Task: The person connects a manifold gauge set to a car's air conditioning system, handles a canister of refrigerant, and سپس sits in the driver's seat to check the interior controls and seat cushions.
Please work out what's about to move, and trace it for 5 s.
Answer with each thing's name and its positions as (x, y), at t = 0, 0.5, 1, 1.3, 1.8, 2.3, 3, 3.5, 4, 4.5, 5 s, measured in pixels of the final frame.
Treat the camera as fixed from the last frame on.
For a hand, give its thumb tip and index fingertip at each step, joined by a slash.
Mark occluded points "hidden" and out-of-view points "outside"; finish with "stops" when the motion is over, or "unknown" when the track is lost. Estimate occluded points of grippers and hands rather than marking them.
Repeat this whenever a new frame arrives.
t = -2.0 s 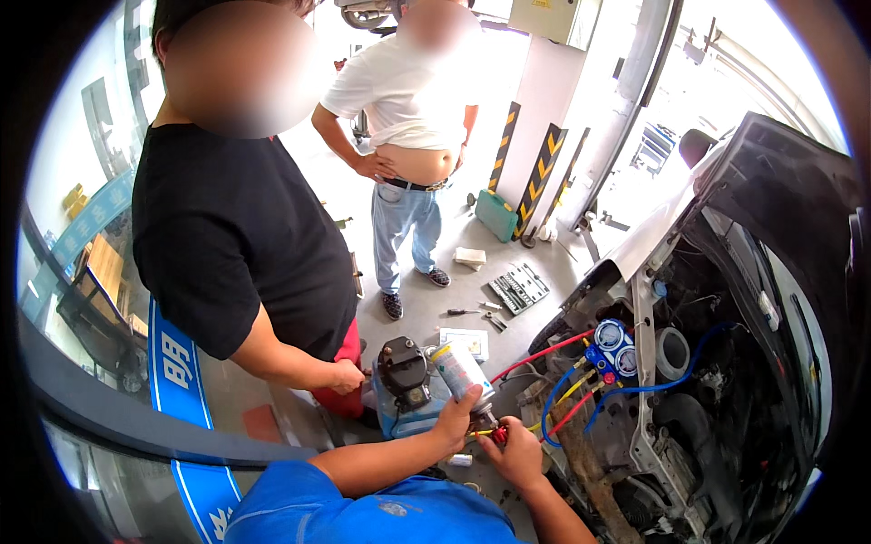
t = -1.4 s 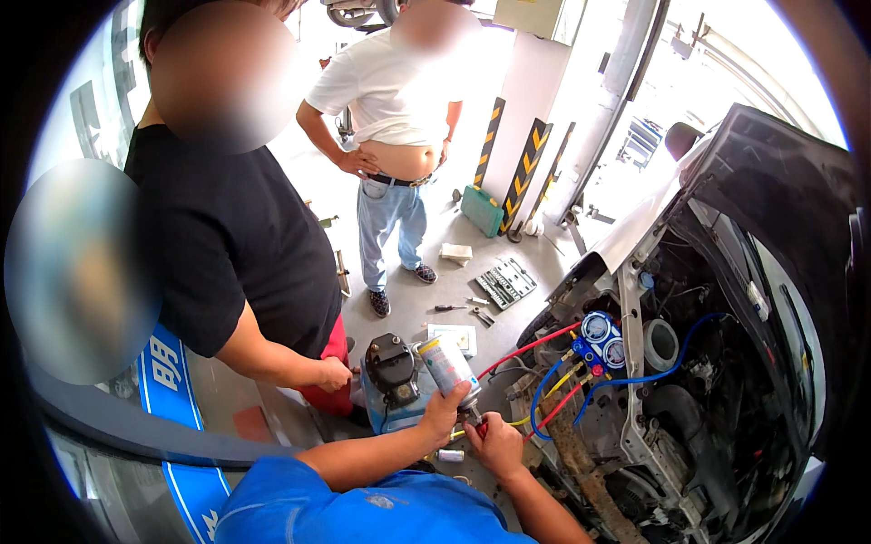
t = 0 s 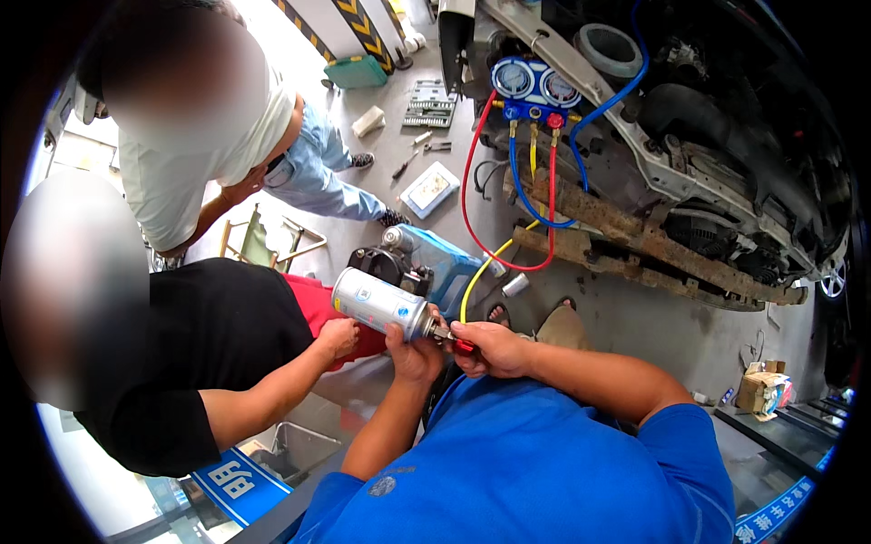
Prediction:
silver refrigerant can: (380, 305) (376, 308) (382, 277) (381, 278) (374, 277) (360, 277) (357, 277) (358, 281) (355, 283) (358, 272) (347, 293)
can tap valve with red knob: (456, 343) (450, 333) (460, 303) (461, 293) (460, 284) (445, 288) (434, 288) (443, 293) (440, 298) (446, 280) (431, 295)
yellow charging hose: (493, 257) (491, 261) (497, 265) (503, 264) (516, 258) (502, 263) (505, 245) (495, 261) (504, 258) (516, 260) (507, 265)
left hand: (383, 325)/(424, 306) (381, 327)/(417, 308) (406, 295)/(420, 278) (401, 288)/(415, 270) (392, 286)/(410, 271) (377, 285)/(403, 267) (369, 285)/(395, 265) (371, 291)/(396, 272) (375, 289)/(395, 276) (377, 278)/(395, 265) (359, 297)/(388, 278)
right hand: (448, 330)/(454, 339) (442, 336)/(450, 348) (455, 318)/(467, 294) (471, 286)/(467, 287) (465, 289)/(463, 274) (456, 305)/(448, 280) (446, 306)/(438, 281) (451, 317)/(445, 288) (450, 305)/(449, 280) (457, 277)/(452, 273) (436, 304)/(435, 281)

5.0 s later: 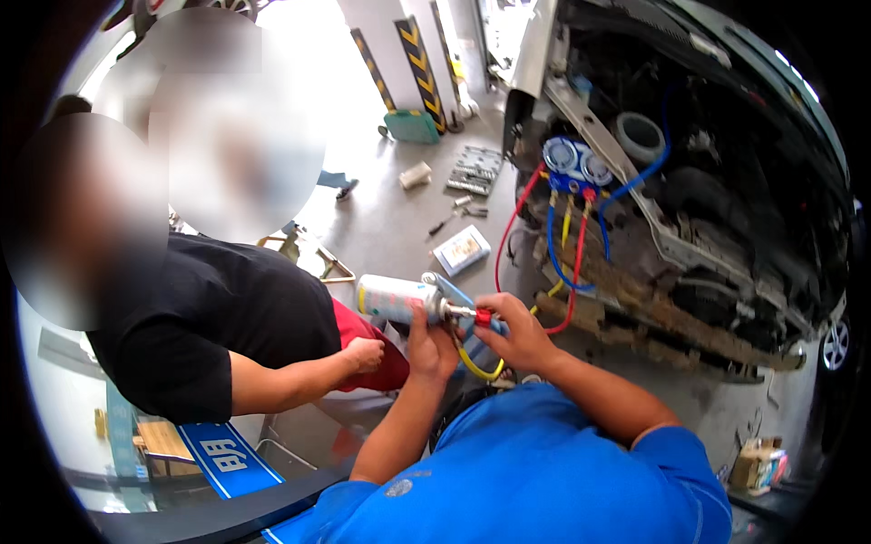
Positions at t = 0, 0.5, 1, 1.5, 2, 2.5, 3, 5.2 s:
silver refrigerant can: (400, 301) (409, 294) (409, 299) (401, 306) (397, 303) (391, 311) (398, 311) (364, 375)
can tap valve with red knob: (475, 316) (481, 313) (479, 307) (469, 303) (466, 304) (459, 311) (466, 309) (437, 349)
yellow charging hose: (542, 302) (540, 302) (534, 309) (538, 301) (536, 303) (536, 304) (530, 304) (511, 302)
left hand: (411, 305)/(438, 296) (419, 301)/(445, 292) (421, 301)/(440, 293) (411, 308)/(431, 297) (408, 304)/(428, 295) (400, 314)/(422, 304) (408, 312)/(430, 303) (400, 385)/(367, 351)
right hand: (480, 321)/(482, 303) (492, 307)/(484, 305) (560, 234)/(579, 228) (572, 202)/(584, 211) (565, 202)/(576, 219) (567, 201)/(576, 218) (564, 225)/(574, 231) (556, 171)/(561, 195)

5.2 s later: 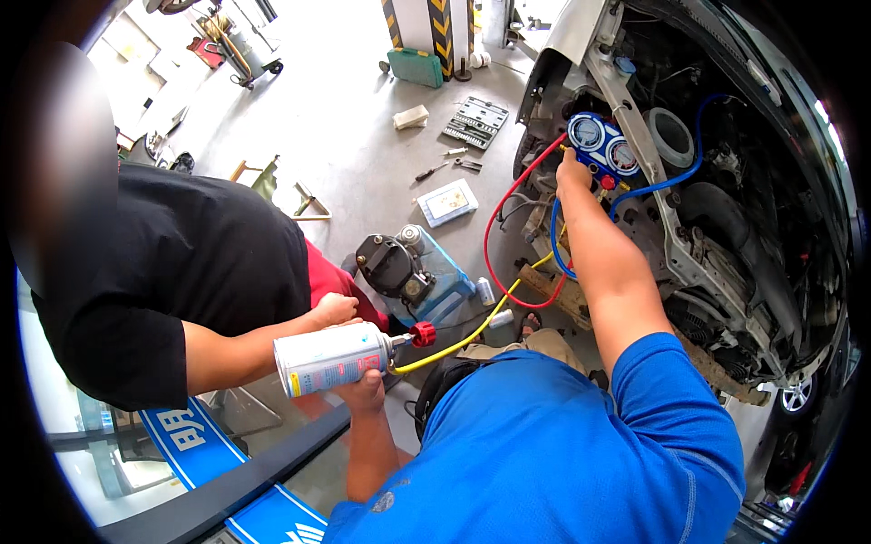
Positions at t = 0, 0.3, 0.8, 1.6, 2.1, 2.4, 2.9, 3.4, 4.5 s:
silver refrigerant can: (332, 359) (331, 359) (330, 360) (331, 350) (330, 346) (335, 345) (347, 342) (337, 349) (365, 331)
can tap valve with red knob: (416, 336) (413, 337) (412, 338) (417, 331) (419, 331) (419, 328) (418, 327) (414, 330) (435, 314)
yellow charging hose: (508, 294) (506, 296) (504, 297) (512, 298) (516, 296) (491, 291) (457, 280) (467, 281) (483, 243)
left hand: (373, 375)/(336, 329) (371, 376)/(332, 327) (371, 378)/(331, 328) (374, 369)/(354, 319) (375, 368)/(353, 316) (382, 366)/(353, 313) (397, 363)/(343, 310) (389, 371)/(335, 311) (408, 355)/(373, 304)
right hand: (569, 148)/(567, 172) (568, 148)/(572, 173) (568, 147)/(574, 174) (569, 148)/(573, 174) (554, 155)/(568, 180) (544, 276)/(551, 290) (604, 341)/(610, 346) (574, 325)/(580, 330) (566, 363)/(574, 366)

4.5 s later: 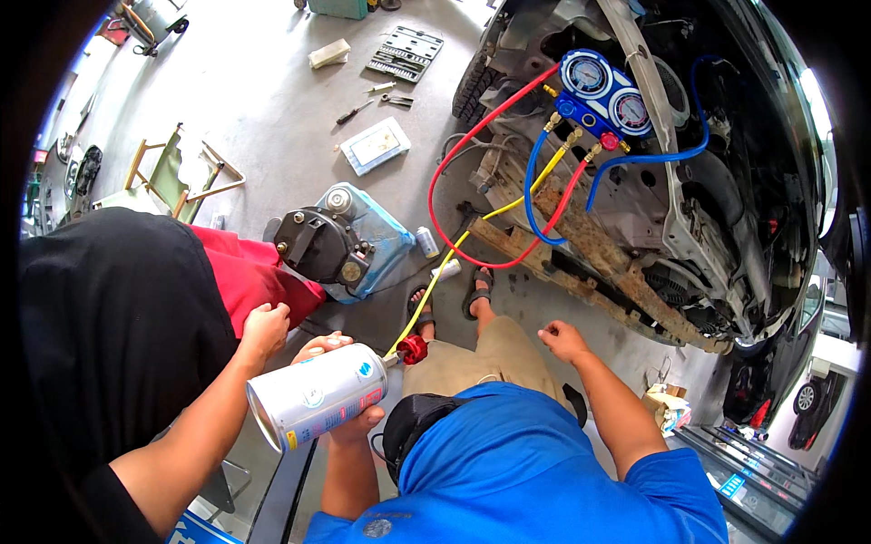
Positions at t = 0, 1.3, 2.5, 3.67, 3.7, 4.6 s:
silver refrigerant can: (317, 396) (298, 406) (315, 424) (316, 419) (317, 420) (309, 447)
can tap valve with red knob: (407, 351) (419, 361) (435, 383) (436, 381) (437, 382) (420, 395)
yellow charging hose: (464, 237) (554, 281) (547, 308) (554, 310) (554, 311) (542, 317)
left hand: (386, 419)/(317, 348) (378, 434)/(291, 343) (400, 443)/(311, 362) (399, 443)/(317, 358) (400, 444)/(317, 359) (392, 459)/(293, 389)
right hand: (540, 333)/(546, 333) (541, 325)/(536, 326) (551, 315)/(551, 318) (549, 315)/(551, 316) (550, 315)/(551, 315) (550, 210)/(554, 193)

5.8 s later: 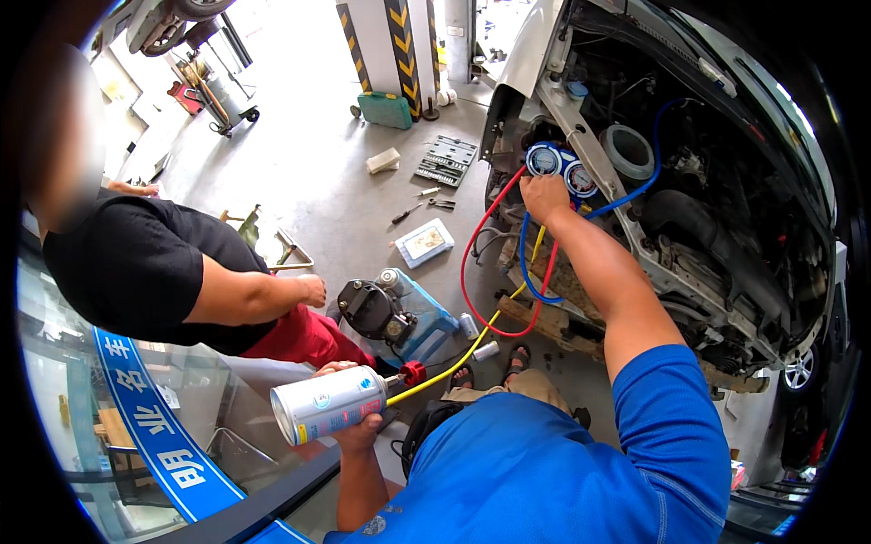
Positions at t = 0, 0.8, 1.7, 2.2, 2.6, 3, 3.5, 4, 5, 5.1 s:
silver refrigerant can: (328, 404) (330, 403) (329, 404) (329, 401) (331, 398) (331, 393) (323, 361) (383, 358) (285, 349) (341, 354)
can tap valve with red knob: (407, 374) (407, 373) (406, 373) (406, 372) (404, 369) (395, 363) (398, 362) (396, 426) (395, 363) (431, 388)
yellow charging hose: (495, 314) (493, 314) (490, 314) (490, 314) (464, 320) (442, 317) (438, 336) (510, 311) (462, 308) (480, 295)
left hand: (380, 421)/(329, 368) (382, 421)/(330, 367) (380, 420)/(328, 368) (381, 419)/(330, 366) (380, 414)/(331, 364) (378, 404)/(334, 362) (360, 383)/(333, 337) (355, 386)/(405, 340) (302, 407)/(311, 311) (314, 399)/(326, 311)
right hand: (531, 188)/(533, 186) (527, 192)/(528, 192) (528, 194)/(528, 190) (505, 230)/(505, 227) (506, 319)/(508, 310) (549, 360)/(556, 353) (528, 348)/(534, 342) (426, 379)/(386, 328) (517, 269)/(508, 273) (534, 287)/(529, 291)

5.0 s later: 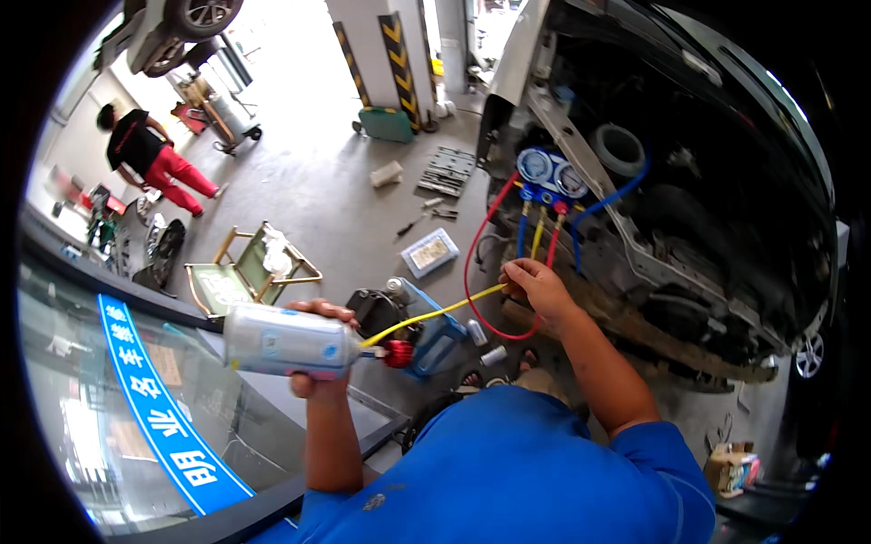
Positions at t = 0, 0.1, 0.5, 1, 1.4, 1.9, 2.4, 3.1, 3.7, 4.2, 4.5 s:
silver refrigerant can: (290, 341) (342, 346) (323, 341) (298, 353) (285, 378) (271, 375) (312, 364) (300, 383) (303, 381) (307, 380) (311, 379)
can tap valve with red knob: (391, 354) (425, 377) (416, 373) (399, 365) (375, 360) (361, 365) (386, 374) (365, 385) (366, 384) (372, 388) (376, 388)
yellow charging hose: (456, 305) (474, 293) (477, 282) (473, 307) (438, 321) (430, 320) (433, 317) (446, 318) (444, 324) (455, 328) (458, 329)
left hand: (305, 394)/(314, 308) (316, 387)/(328, 308) (279, 377)/(301, 292) (283, 379)/(298, 320) (295, 391)/(293, 346) (284, 389)/(296, 341) (299, 380)/(306, 347) (298, 391)/(298, 368) (301, 388)/(301, 365) (305, 386)/(304, 365) (309, 383)/(312, 366)
right hand: (511, 269)/(503, 273) (530, 286)/(526, 291) (553, 306)/(551, 309) (537, 292)/(537, 293) (544, 297)/(545, 298) (532, 283)/(535, 280) (536, 202)/(532, 189) (530, 194)/(536, 191) (541, 181)/(534, 202) (538, 186)/(532, 201) (527, 184)/(521, 202)

